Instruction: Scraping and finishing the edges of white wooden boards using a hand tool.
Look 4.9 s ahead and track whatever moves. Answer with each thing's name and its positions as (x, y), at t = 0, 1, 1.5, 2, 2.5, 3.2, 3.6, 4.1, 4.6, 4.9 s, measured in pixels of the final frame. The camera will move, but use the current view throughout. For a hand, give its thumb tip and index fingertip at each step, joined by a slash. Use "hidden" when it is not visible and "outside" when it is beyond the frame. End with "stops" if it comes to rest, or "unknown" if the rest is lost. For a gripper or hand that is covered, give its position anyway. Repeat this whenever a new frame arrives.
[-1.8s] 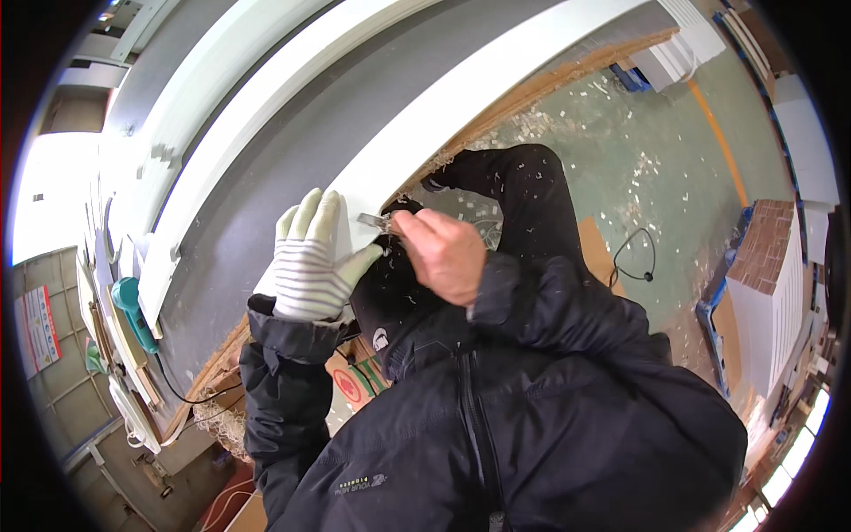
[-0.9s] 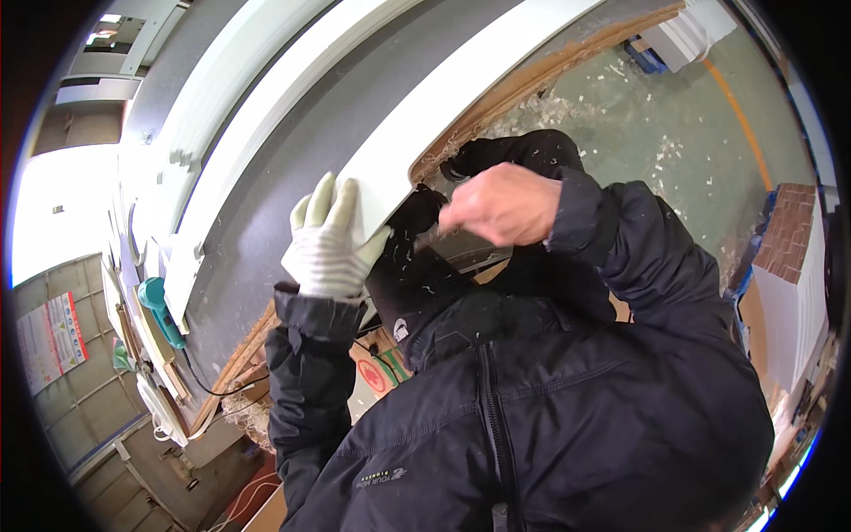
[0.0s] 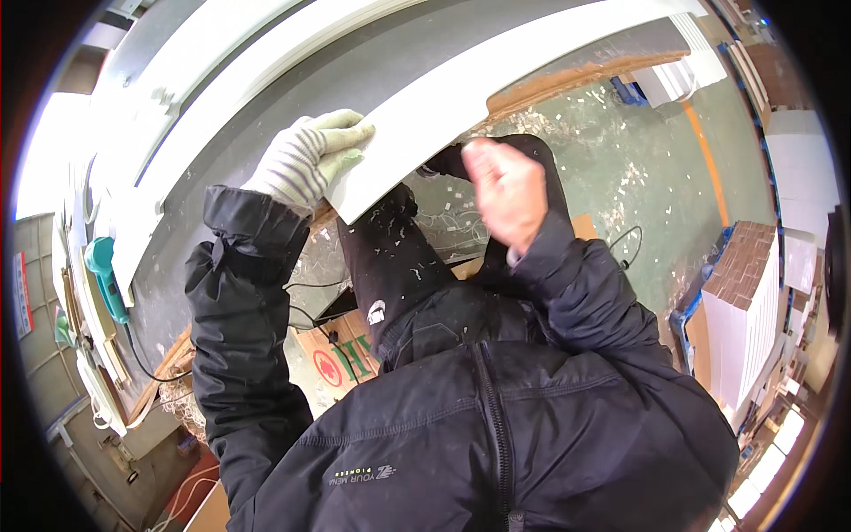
small metal scraper blade: (461, 141) (377, 212) (476, 172) (490, 62) outside (650, 152) (621, 124) (637, 57) (677, 63) (675, 62)
long white notched board: (552, 37) (555, 34) (525, 41) (510, 104) (397, 1) outside stops
long white notched board: outside outside outside outside outside hidden (521, 56) (562, 54) (542, 56) (541, 57)
left hand: (358, 153)/(370, 132) (364, 145)/(372, 128) (388, 183)/(371, 124) (223, 367)/(183, 326) (180, 259)/(135, 216) (270, 4)/outside (293, 223)/(267, 177) (377, 164)/(368, 118) (366, 173)/(364, 126) (368, 174)/(363, 126)
right hand: (469, 154)/(466, 156) (394, 224)/(389, 218) (449, 189)/(454, 185) (608, 65)/(590, 61) outside/(472, 10) (629, 145)/(611, 151) (614, 143)/(614, 125) (642, 68)/(639, 77) (681, 66)/(675, 81) (678, 67)/(674, 83)

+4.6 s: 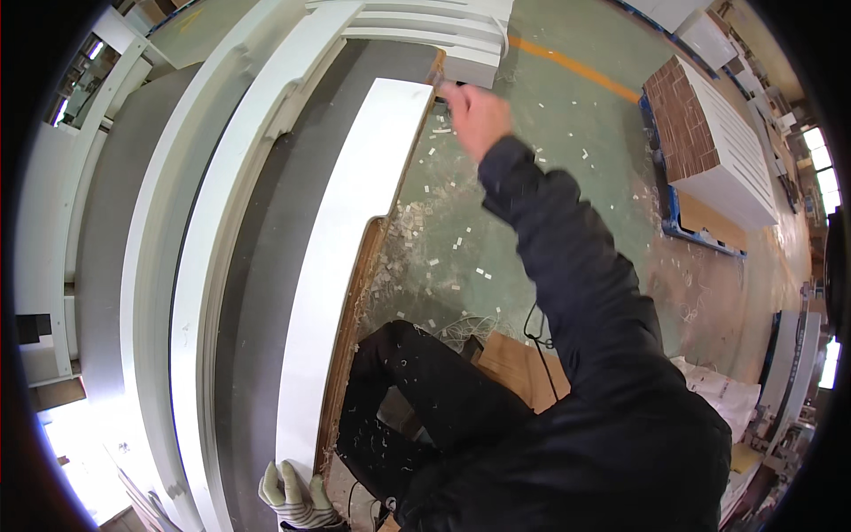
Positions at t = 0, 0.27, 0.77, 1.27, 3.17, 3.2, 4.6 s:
small metal scraper blade: (437, 88) (435, 88) (404, 209) (386, 183) (389, 217) (388, 212) (358, 283)
long white notched board: (316, 299) (317, 300) (314, 303) (310, 308) (311, 326) (311, 326) (314, 355)
left hand: (314, 479)/(285, 464) (315, 479)/(284, 464) (315, 477)/(283, 460) (315, 475)/(284, 460) (318, 474)/(284, 461) (317, 474)/(284, 461) (330, 469)/(288, 455)
right hand: (441, 90)/(455, 107) (441, 94)/(458, 109) (423, 186)/(439, 204) (402, 192)/(414, 201) (393, 245)/(373, 231) (392, 238)/(374, 222) (392, 290)/(352, 281)

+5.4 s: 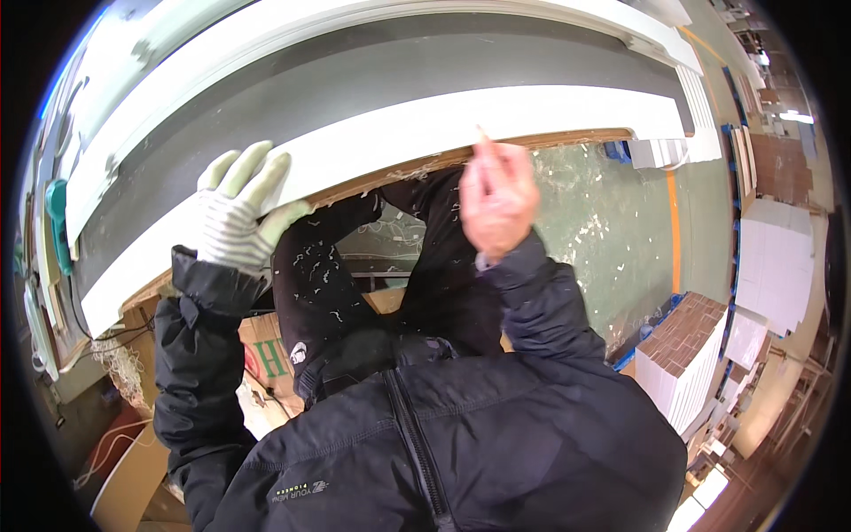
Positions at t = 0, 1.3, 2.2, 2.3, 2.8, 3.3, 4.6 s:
small metal scraper blade: (481, 136) (385, 177) (288, 219) (333, 197) (307, 188) (326, 205) (255, 240)
long white notched board: (419, 126) (411, 130) (419, 120) (419, 122) (428, 112) (460, 104) (423, 113)
left hand: (295, 210)/(279, 159) (269, 228)/(255, 167) (282, 251)/(258, 189) (269, 260)/(247, 193) (250, 261)/(234, 203) (263, 255)/(245, 194) (225, 239)/(224, 201)
right hand: (476, 161)/(477, 129) (403, 190)/(394, 161) (317, 240)/(288, 209) (349, 214)/(323, 183) (346, 208)/(304, 189) (355, 238)/(320, 212) (287, 268)/(240, 245)

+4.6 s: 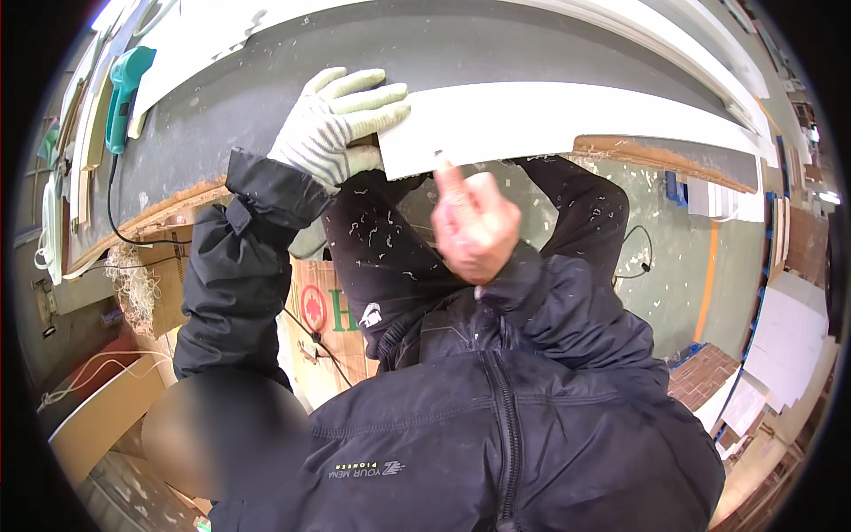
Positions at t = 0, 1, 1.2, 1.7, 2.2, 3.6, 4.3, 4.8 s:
small metal scraper blade: (440, 158) (465, 149) (370, 199) (416, 174) (634, 131) hidden hidden (612, 120)
long white notched board: (632, 113) (644, 116) (648, 118) (648, 113) (636, 112) (652, 168) hidden (564, 90)
left hand: (375, 152)/(400, 110) (375, 152)/(395, 110) (378, 151)/(400, 109) (365, 159)/(379, 114) (360, 149)/(382, 113) (359, 323)/(401, 277) (269, 152)/outside (379, 103)/(388, 127)
right hand: (453, 201)/(435, 154) (462, 189)/(467, 144) (366, 230)/(336, 198) (430, 207)/(425, 166) (620, 153)/(622, 130) (653, 184)/(620, 157) (717, 180)/(752, 113) (608, 130)/(620, 108)

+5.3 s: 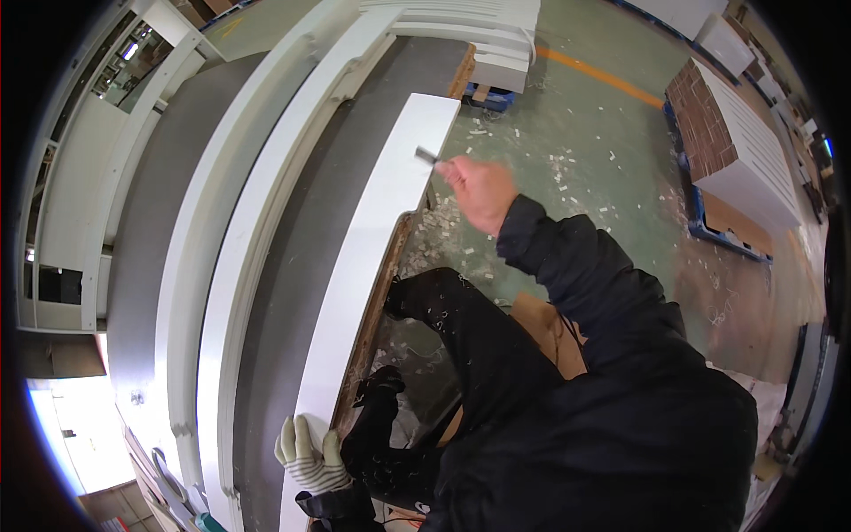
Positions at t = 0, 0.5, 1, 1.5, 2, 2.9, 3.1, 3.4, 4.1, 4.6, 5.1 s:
small metal scraper blade: (429, 158) (415, 151) (471, 76) (420, 151) (388, 265) (411, 206) (451, 188) (372, 283) (381, 242) (348, 334) (373, 243)
long white notched board: (346, 286) (337, 289) (343, 281) (340, 293) (339, 296) (349, 288) (352, 289) (352, 294) (334, 315) (333, 320) (335, 324)
left hand: (332, 432)/(298, 419) (328, 441)/(293, 427) (326, 441)/(294, 425) (328, 437)/(297, 423) (331, 433)/(298, 418) (340, 432)/(303, 413) (342, 432)/(305, 413) (340, 432)/(304, 413) (339, 434)/(289, 416) (342, 422)/(304, 408) (339, 459)/(285, 442)
right hand: (438, 169)/(448, 174) (439, 138)/(456, 151) (463, 87)/(475, 102) (428, 162)/(441, 185) (401, 264)/(429, 270) (418, 238)/(421, 230) (452, 213)/(450, 200) (413, 296)/(393, 279) (393, 268)/(398, 272) (365, 342)/(386, 342) (379, 268)/(401, 282)

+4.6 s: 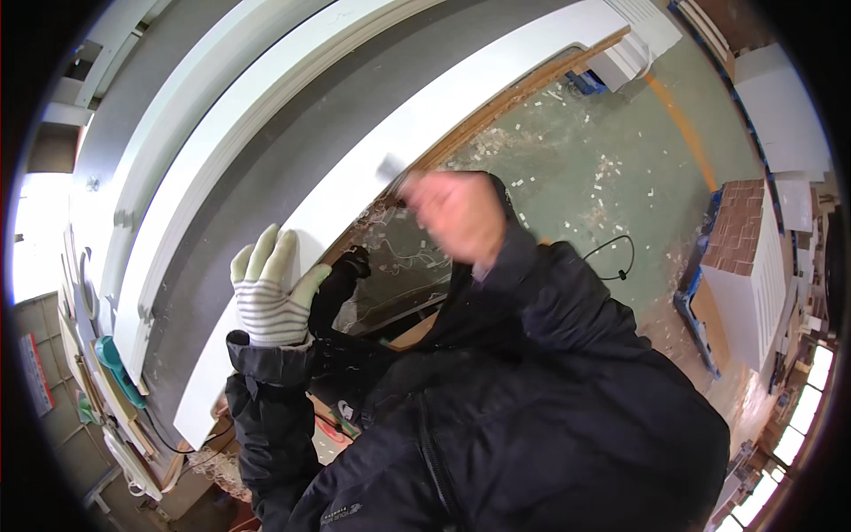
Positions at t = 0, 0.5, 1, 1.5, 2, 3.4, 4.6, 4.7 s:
small metal scraper blade: (392, 173) (477, 102) (448, 123) (434, 127) (399, 160) (356, 216) (330, 257) (316, 302)
long white notched board: (379, 153) (376, 159) (385, 144) (382, 144) (374, 148) (410, 108) (398, 111) (396, 110)
left hand: (320, 272)/(288, 235) (292, 317)/(242, 269) (296, 302)/(255, 259) (286, 321)/(247, 278) (287, 352)/(242, 302) (304, 321)/(273, 267) (277, 321)/(261, 284) (278, 322)/(262, 284)
right hand: (413, 188)/(424, 205) (473, 125)/(473, 155) (441, 148)/(447, 176) (425, 162)/(436, 190) (396, 188)/(411, 209) (371, 225)/(396, 228) (330, 304)/(340, 300) (322, 315)/(333, 309)

